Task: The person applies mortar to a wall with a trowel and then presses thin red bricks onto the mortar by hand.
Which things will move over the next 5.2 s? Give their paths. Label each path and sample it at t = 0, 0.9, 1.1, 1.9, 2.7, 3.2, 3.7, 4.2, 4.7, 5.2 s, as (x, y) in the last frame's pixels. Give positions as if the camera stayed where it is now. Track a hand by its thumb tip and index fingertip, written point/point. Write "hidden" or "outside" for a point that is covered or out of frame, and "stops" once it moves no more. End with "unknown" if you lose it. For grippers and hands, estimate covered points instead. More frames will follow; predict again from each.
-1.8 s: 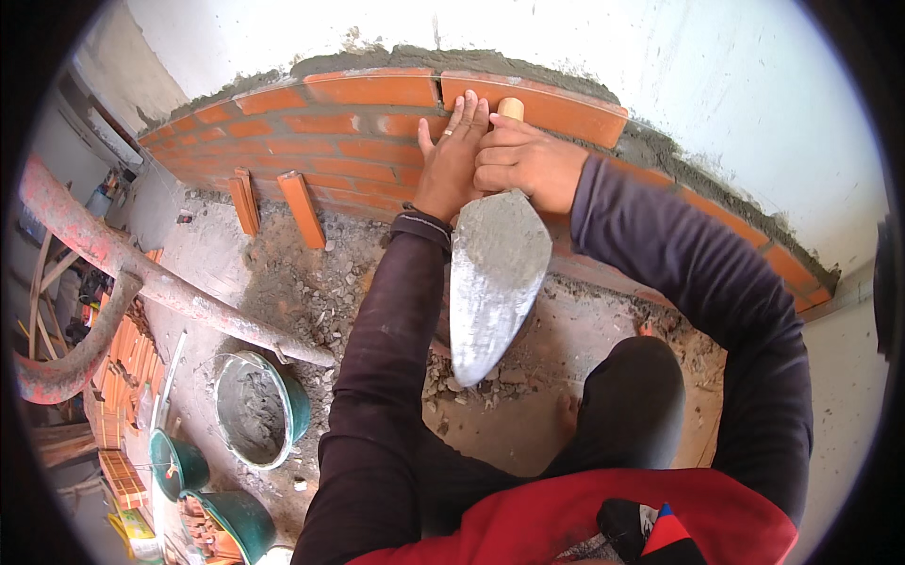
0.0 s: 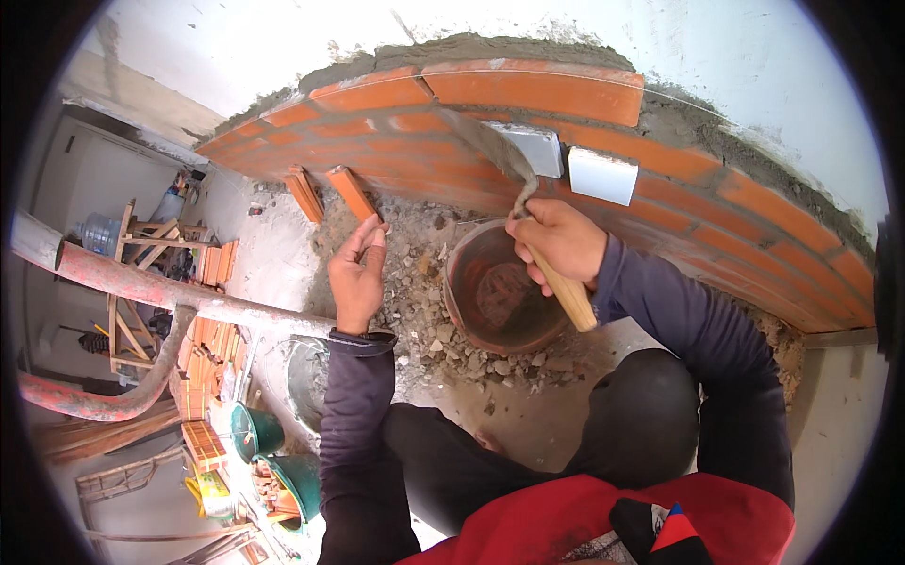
steel trowel with wooden handle: (515, 167) (632, 167) (666, 174) (720, 247) (546, 259) (531, 312) (543, 268) (559, 280) (540, 323) (514, 310)
reddish mortar bucket: (502, 288) (502, 288) (502, 288) (510, 286) (508, 306) (503, 305) (502, 307) (504, 303) (490, 295) (432, 326)
left hand: (380, 236)/(373, 217) (401, 238)/(394, 220) (401, 240)/(395, 224) (443, 254)/(437, 261) (499, 254)/(498, 275) (488, 255)/(493, 278) (494, 261)/(496, 282) (500, 256)/(505, 267) (457, 255)/(467, 250) (403, 276)/(415, 272)
right hand: (511, 227)/(517, 241) (639, 234)/(647, 261) (675, 244)/(680, 268) (736, 321)/(728, 320) (579, 275)/(587, 270) (563, 323)/(563, 317) (578, 304)/(586, 298) (586, 289)/(600, 278) (589, 339)/(603, 335) (590, 325)/(597, 309)

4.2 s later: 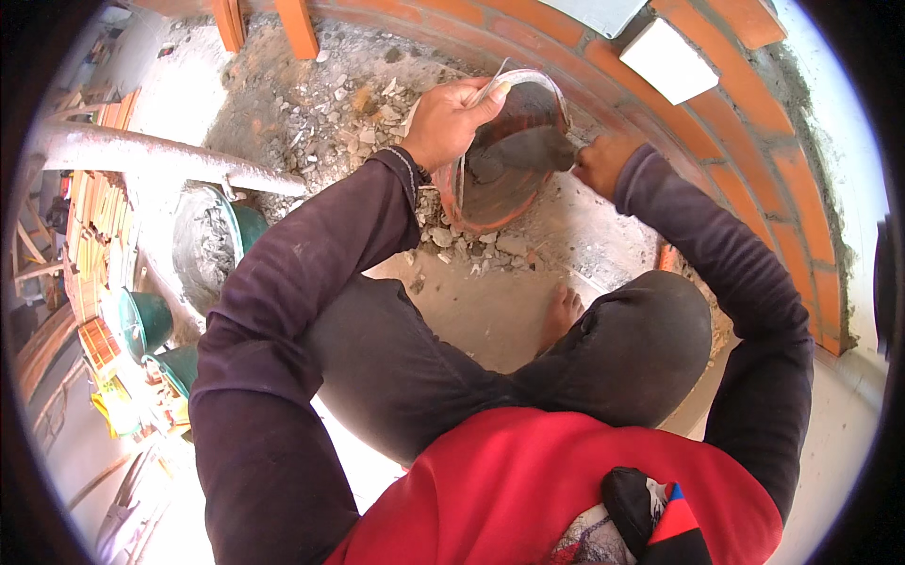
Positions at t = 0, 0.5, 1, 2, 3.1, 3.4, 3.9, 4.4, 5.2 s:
steel trowel with wooden handle: (543, 150) (510, 192) (561, 160) outside outside outside outside outside outside
reddish mortar bucket: (495, 153) (479, 137) (383, 165) (390, 168) (403, 168) (404, 166) (403, 165) (402, 167) (395, 162)
left hand: (505, 93)/(496, 111) (436, 80)/(445, 80) (349, 95)/(362, 96) (374, 84)/(378, 92) (389, 81)/(390, 90) (386, 87)/(385, 91) (386, 85)/(391, 96) (375, 92)/(383, 101) (379, 85)/(385, 94)
right hand: (576, 170)/(592, 165) (568, 228)/(584, 228) (676, 219)/(684, 203) (639, 24)/(642, 40) outside (619, 13)/(618, 20) (594, 75)/(603, 60) (580, 14)/(578, 21) (641, 50)/(655, 46)

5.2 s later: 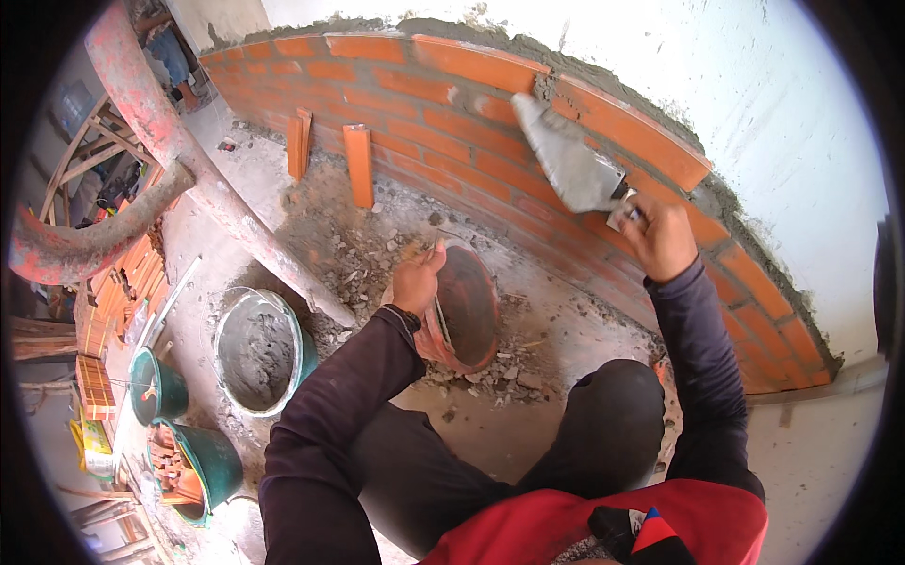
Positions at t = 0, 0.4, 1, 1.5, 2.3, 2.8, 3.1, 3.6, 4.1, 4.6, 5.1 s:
steel trowel with wooden handle: (577, 172) (519, 285) (588, 153) (599, 133) (613, 136) (592, 141) (601, 129) (574, 160) (515, 261) (627, 141) (505, 327)
left hand: (442, 246)/(441, 253) (420, 248)/(424, 249) (437, 242)/(441, 249) (440, 242)/(439, 250) (443, 243)/(442, 251) (442, 244)/(441, 249) (443, 244)/(442, 250) (434, 246)/(434, 250) (411, 249)/(423, 257) (416, 247)/(426, 252) (401, 250)/(420, 259)
right hand: (620, 220)/(629, 214) (561, 308)/(556, 309) (590, 226)/(603, 212) (605, 207)/(606, 204) (617, 212)/(615, 217) (603, 215)/(614, 203) (597, 202)/(604, 197) (574, 225)/(578, 227) (556, 300)/(560, 297) (623, 219)/(637, 204) (543, 333)/(550, 348)

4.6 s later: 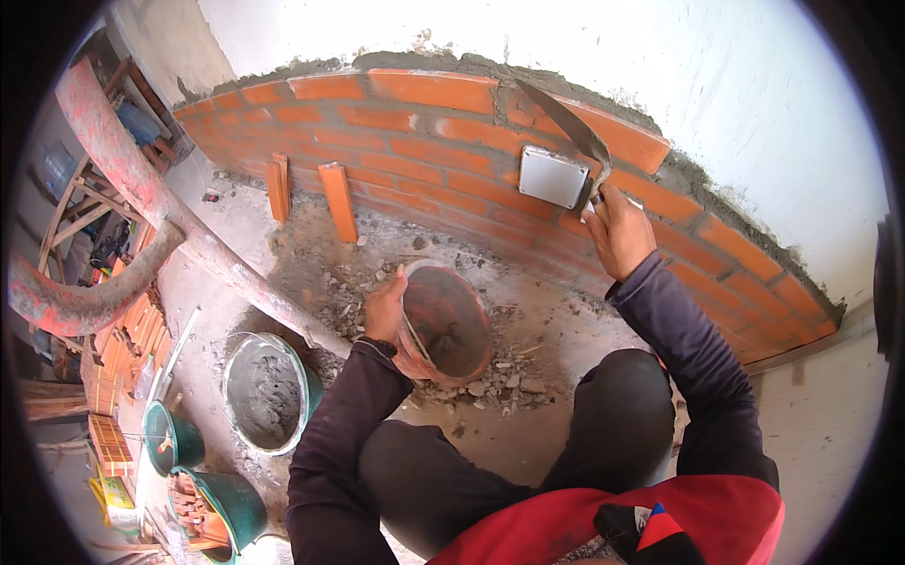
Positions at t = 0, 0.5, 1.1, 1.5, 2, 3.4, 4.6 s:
steel trowel with wooden handle: (581, 137) (497, 337) (597, 139) (553, 132) (569, 149) (574, 64) (632, 90)
left hand: (399, 274)/(410, 277) (385, 279)/(405, 285) (376, 278)/(392, 287) (379, 280)/(394, 285) (384, 280)/(393, 279) (392, 277)/(400, 275) (377, 282)/(392, 285)
right hand: (590, 213)/(602, 196) (534, 337)/(544, 351) (619, 211)/(625, 208) (588, 189)/(597, 183) (611, 189)/(619, 197) (623, 64)/(639, 65) (689, 112)/(696, 105)

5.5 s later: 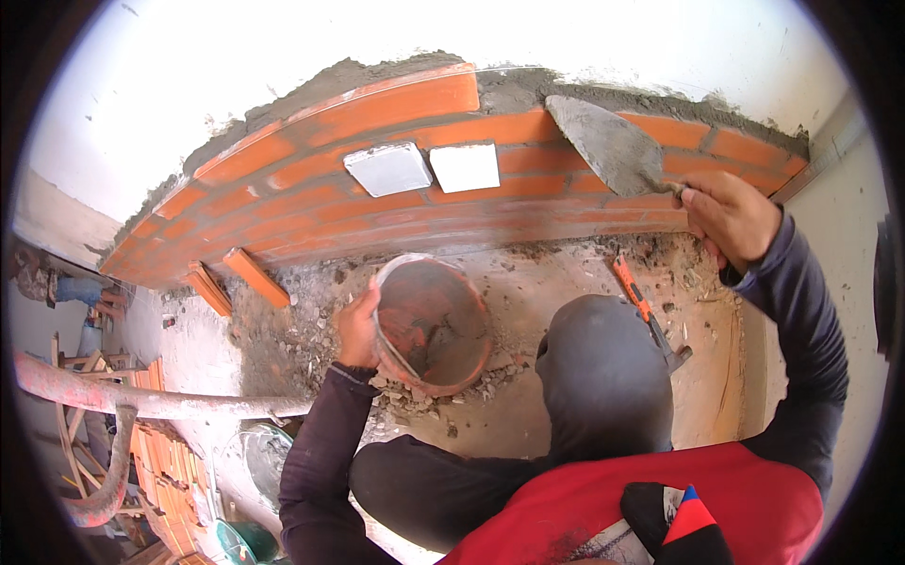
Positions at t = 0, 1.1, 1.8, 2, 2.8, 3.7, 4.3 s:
steel trowel with wooden handle: (619, 155) (573, 195) (518, 290) (472, 324) (488, 331) (503, 313) (505, 295)
reddish mortar bucket: (431, 323) (467, 299) (492, 312) (484, 316) (483, 316) (480, 325) (472, 332)
left hand: (370, 286)/(389, 285) (407, 258)/(431, 261) (471, 272)/(473, 274) (465, 275)/(470, 276) (440, 277)/(447, 286) (474, 282)/(474, 298) (475, 279)/(472, 282)
right hand: (690, 192)/(685, 215) (628, 245)/(621, 227) (535, 306)/(547, 302) (518, 329)/(521, 327) (518, 336)/(521, 331) (530, 309)/(547, 304) (513, 304)/(514, 294)

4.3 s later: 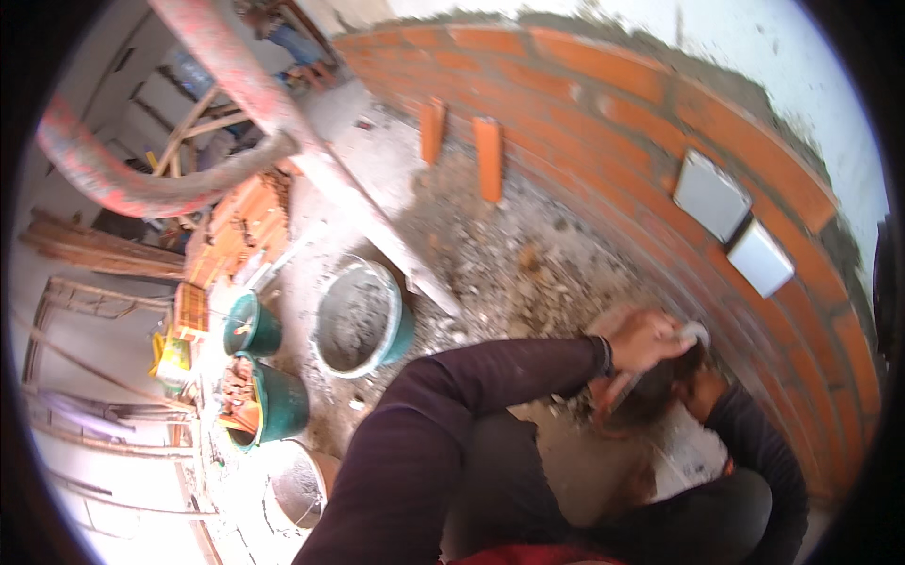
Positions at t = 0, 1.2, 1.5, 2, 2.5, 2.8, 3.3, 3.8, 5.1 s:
steel trowel with wooden handle: (676, 373) (683, 375) (697, 404) (688, 373) (633, 386) (627, 396) (680, 421) (662, 395) (710, 419)
reddish mortar bucket: (639, 379) (650, 378) (645, 369) (650, 368) (654, 369) (657, 373) (662, 376) (643, 372) (651, 353)
left hand: (685, 344)/(675, 341) (693, 342)/(680, 343) (677, 320)/(671, 326) (671, 316)/(660, 331) (664, 317)/(661, 322) (663, 317)/(648, 333) (682, 332)/(680, 329) (695, 341)/(687, 343) (653, 277)/(660, 292)
right hand: (676, 387)/(681, 379) (700, 406)/(708, 396) (712, 430)/(721, 409) (732, 396)/(732, 388) (675, 407)/(675, 397) (655, 436)/(653, 424) (702, 431)/(709, 416) (695, 427)/(692, 411) (709, 467)/(716, 465)

